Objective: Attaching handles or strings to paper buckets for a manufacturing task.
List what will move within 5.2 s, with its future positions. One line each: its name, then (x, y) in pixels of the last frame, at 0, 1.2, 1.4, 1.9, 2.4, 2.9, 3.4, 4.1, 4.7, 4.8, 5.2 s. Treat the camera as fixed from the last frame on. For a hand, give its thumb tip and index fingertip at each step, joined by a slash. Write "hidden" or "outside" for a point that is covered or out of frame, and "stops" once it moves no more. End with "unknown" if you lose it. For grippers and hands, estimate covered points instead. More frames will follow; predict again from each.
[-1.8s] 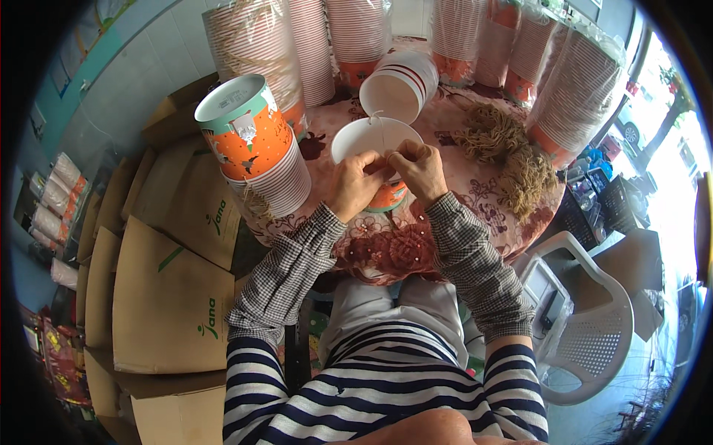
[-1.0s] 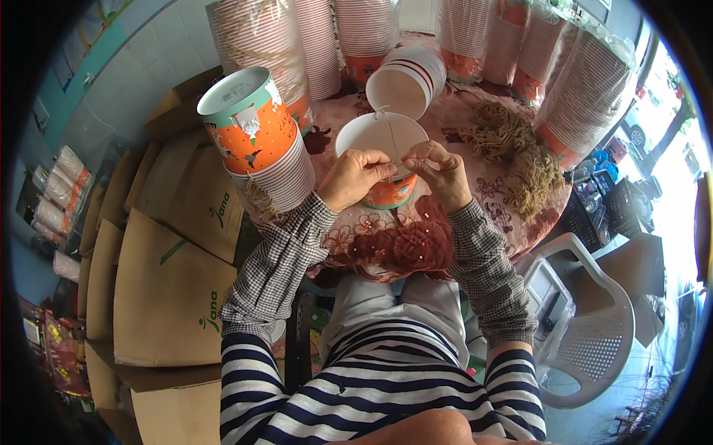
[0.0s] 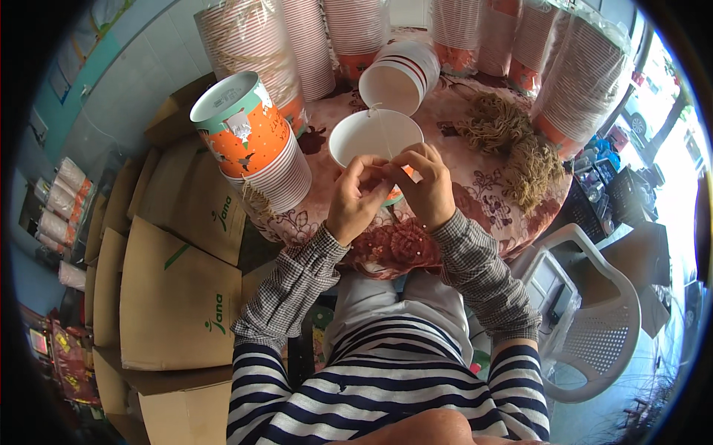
orange and teal paper bucket: (377, 142) (376, 144) (376, 144) (376, 146) (377, 143) (376, 154) (379, 159) (231, 86) (236, 116) stops
piece of twine: (388, 142) (387, 146) (384, 139) (388, 149) (387, 132) (388, 157) (422, 137) hidden hidden hidden hidden
left hand: (390, 178)/(387, 166) (382, 169)/(389, 166) (376, 163)/(387, 164) (384, 177)/(385, 171) (384, 178)/(379, 159) (380, 176)/(379, 171) (377, 191)/(382, 182) (213, 134)/(218, 127) (233, 174)/(243, 173) (226, 181)/(232, 179) (181, 99)/(173, 84)
right hand: (391, 171)/(395, 166) (396, 172)/(396, 161) (394, 174)/(395, 160) (399, 168)/(399, 161) (396, 161)/(394, 157) (401, 158)/(398, 146) (446, 163)/(446, 159) (432, 208)/(428, 205) stops

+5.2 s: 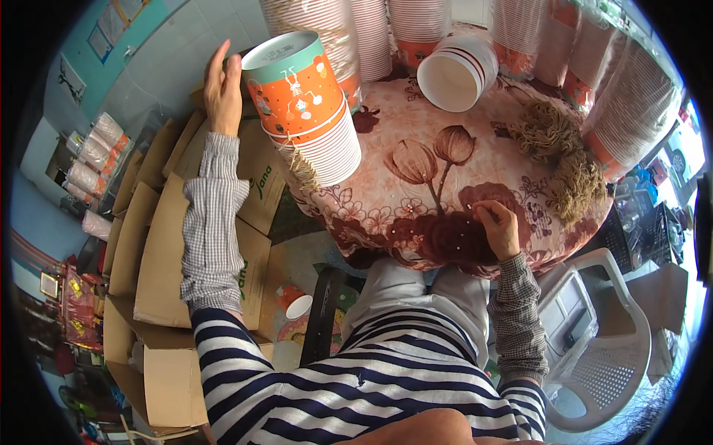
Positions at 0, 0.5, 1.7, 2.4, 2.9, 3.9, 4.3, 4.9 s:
orange and teal paper bucket: (294, 87) (301, 90) (318, 72) stops
short stack of nested orange paper buckets: (455, 76) (455, 76) (455, 76) (465, 75) (463, 77) (446, 97) (463, 99) (463, 99)
left hand: (238, 57)/(230, 43) (260, 60)/(272, 61) (450, 152)/(448, 139) (442, 154)/(441, 140) (445, 153)/(443, 138) (411, 123)/(410, 120) (416, 123)/(417, 110) (446, 137)/(452, 143)

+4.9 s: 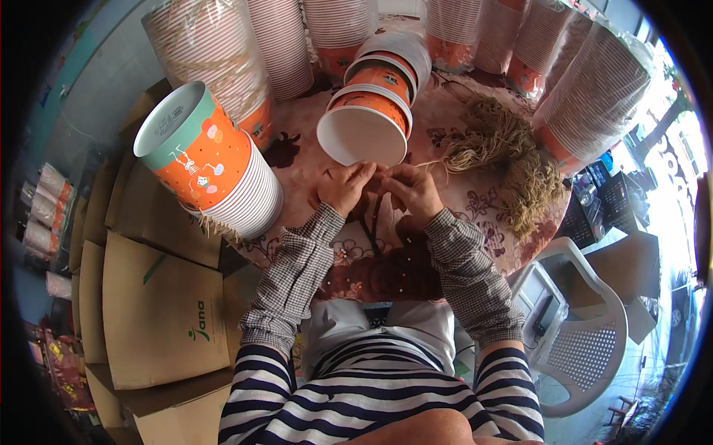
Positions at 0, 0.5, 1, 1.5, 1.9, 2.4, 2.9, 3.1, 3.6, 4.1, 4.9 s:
short stack of nested orange paper buckets: (370, 111) (370, 111) (370, 111) (370, 111) (370, 111) (370, 111) (370, 111) (370, 111) (398, 114) (359, 113) (360, 117)
piece of twine: (427, 164) (430, 165) (391, 174) (390, 151) (388, 163) (385, 179) (389, 181) (386, 186) (419, 175) (454, 165) (387, 158)
left hand: (373, 162)/(382, 166) (386, 178)/(393, 177) (369, 172)/(370, 183) (299, 153)/(301, 163) (348, 162)/(346, 174) (384, 178)/(382, 178) (387, 169)/(381, 189) (386, 173)/(384, 181) (387, 178)/(383, 168) (384, 178)/(377, 157) (334, 150)/(334, 148)
right hand: (386, 183)/(384, 179) (393, 174)/(391, 173) (421, 174)/(421, 162) (480, 153)/(481, 146) (486, 148)/(484, 136) (393, 179)/(389, 183) (393, 182)/(395, 179) (394, 183)/(396, 178) (478, 145)/(480, 143) (411, 152)/(407, 152) (395, 158)/(392, 159)

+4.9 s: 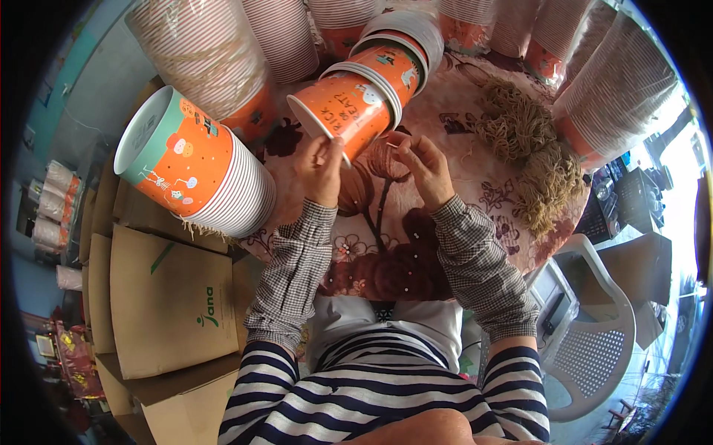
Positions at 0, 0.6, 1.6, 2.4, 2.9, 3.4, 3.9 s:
short stack of nested orange paper buckets: (356, 105) (365, 102) (366, 103) (372, 103) (378, 100) (401, 105) (395, 103)
piece of twine: (394, 146) (391, 143) (389, 138) (430, 163) (432, 164) (445, 178) (393, 140)
left hand: (336, 138)/(337, 136) (362, 148)/(360, 134) (369, 154)/(365, 136) (369, 155)/(365, 141) (372, 155)/(368, 141) (370, 150)/(370, 138) (370, 149)/(370, 135)
right hand: (404, 146)/(400, 147) (405, 145)/(402, 146) (397, 154)/(397, 153) (382, 170)/(383, 163) (387, 166)/(386, 160) (392, 163)/(393, 155) (406, 141)/(403, 140)

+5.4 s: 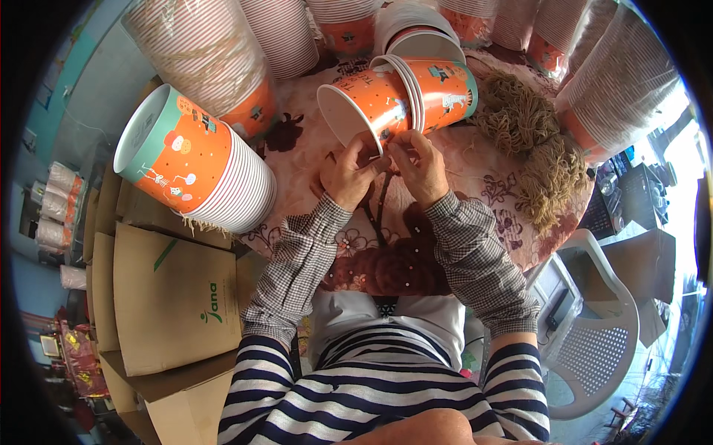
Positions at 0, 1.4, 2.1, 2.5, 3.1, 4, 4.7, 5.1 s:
short stack of nested orange paper buckets: (394, 100) (359, 101) (352, 103) (350, 100) (341, 98) stops
piece of twine: (387, 154) hidden hidden hidden (423, 153) (422, 136) (423, 136) (415, 135)
left hand: (388, 157)/(386, 139) (416, 133)/(415, 122) (410, 132)/(408, 126) (415, 140)/(414, 135) (419, 136)/(418, 132) (418, 149)/(424, 124) (411, 144)/(416, 121) (395, 136)/(405, 125)
right hand: (394, 148)/(397, 145) (421, 141)/(427, 128) (414, 144)/(419, 131) (421, 140)/(425, 127) (432, 155)/(428, 145) (429, 137)/(429, 131) (429, 139)/(429, 137) (429, 141)/(428, 140)

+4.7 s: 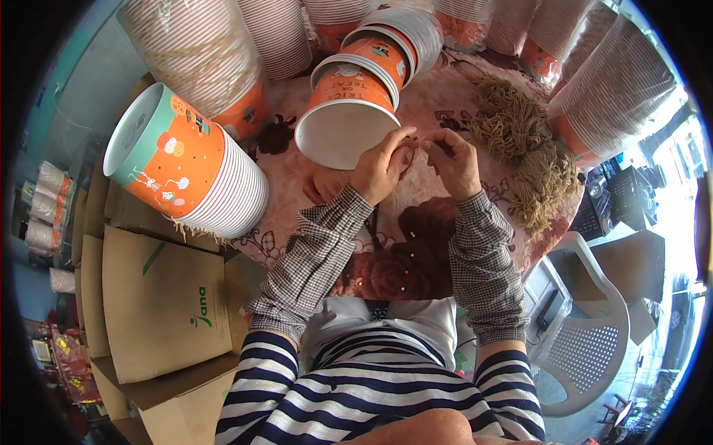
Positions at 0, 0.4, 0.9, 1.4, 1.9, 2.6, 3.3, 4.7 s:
piece of twine: (419, 141) (411, 140) (402, 139) (412, 140) (409, 139) (405, 147) (390, 136) (398, 145)
left hand: (407, 148)/(413, 126) (391, 141)/(402, 130) (384, 137)/(392, 128) (399, 151)/(399, 145) (395, 143)/(390, 144) (395, 145)/(395, 142) (396, 141)/(397, 141) (397, 148)/(395, 148)
right hand: (425, 144)/(425, 142) (425, 146)/(424, 145) (421, 144)/(417, 136) (434, 133)/(431, 134) (431, 142)/(433, 138) (421, 142)/(425, 137) (407, 158)/(405, 147) (406, 157)/(411, 151)

